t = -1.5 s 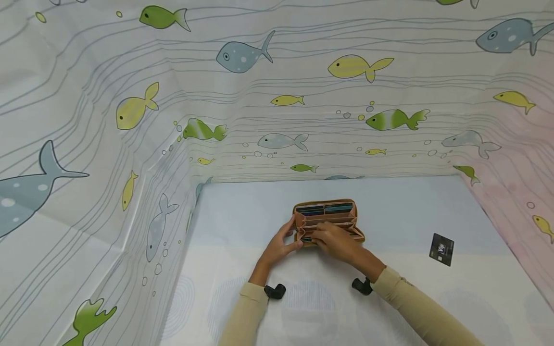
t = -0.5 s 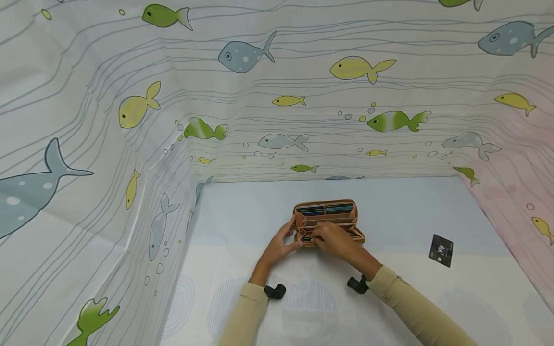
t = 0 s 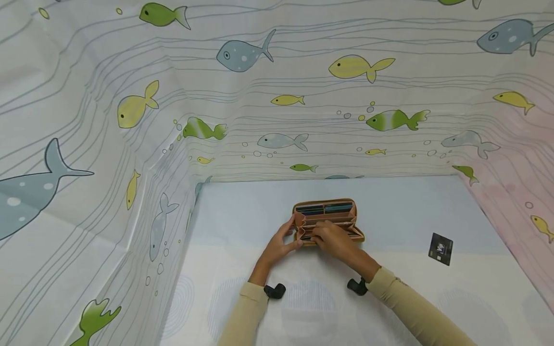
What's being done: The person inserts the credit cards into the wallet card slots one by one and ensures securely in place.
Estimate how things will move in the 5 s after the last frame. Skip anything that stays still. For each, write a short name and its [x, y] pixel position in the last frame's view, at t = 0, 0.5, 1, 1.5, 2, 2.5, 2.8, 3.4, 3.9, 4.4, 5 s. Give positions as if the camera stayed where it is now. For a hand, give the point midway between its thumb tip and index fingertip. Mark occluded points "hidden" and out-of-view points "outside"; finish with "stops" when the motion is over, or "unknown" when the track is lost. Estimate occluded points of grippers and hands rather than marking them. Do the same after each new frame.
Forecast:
right hand: [307, 242] [307, 242] [306, 241] [306, 241] [323, 236] [352, 232] [371, 232] [415, 238] [435, 247] [440, 253] [443, 256]

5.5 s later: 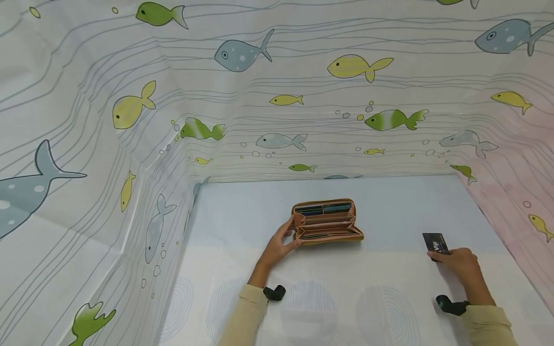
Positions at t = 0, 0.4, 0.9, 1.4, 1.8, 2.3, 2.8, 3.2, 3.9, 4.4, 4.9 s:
black VIP card: [436, 246] [437, 250] [437, 247] [429, 241] [411, 229] [387, 221] [352, 222] [333, 227] [339, 232] stops
right hand: [439, 258] [445, 256] [444, 253] [435, 245] [416, 235] [392, 229] [356, 229] [337, 233] [344, 237] stops

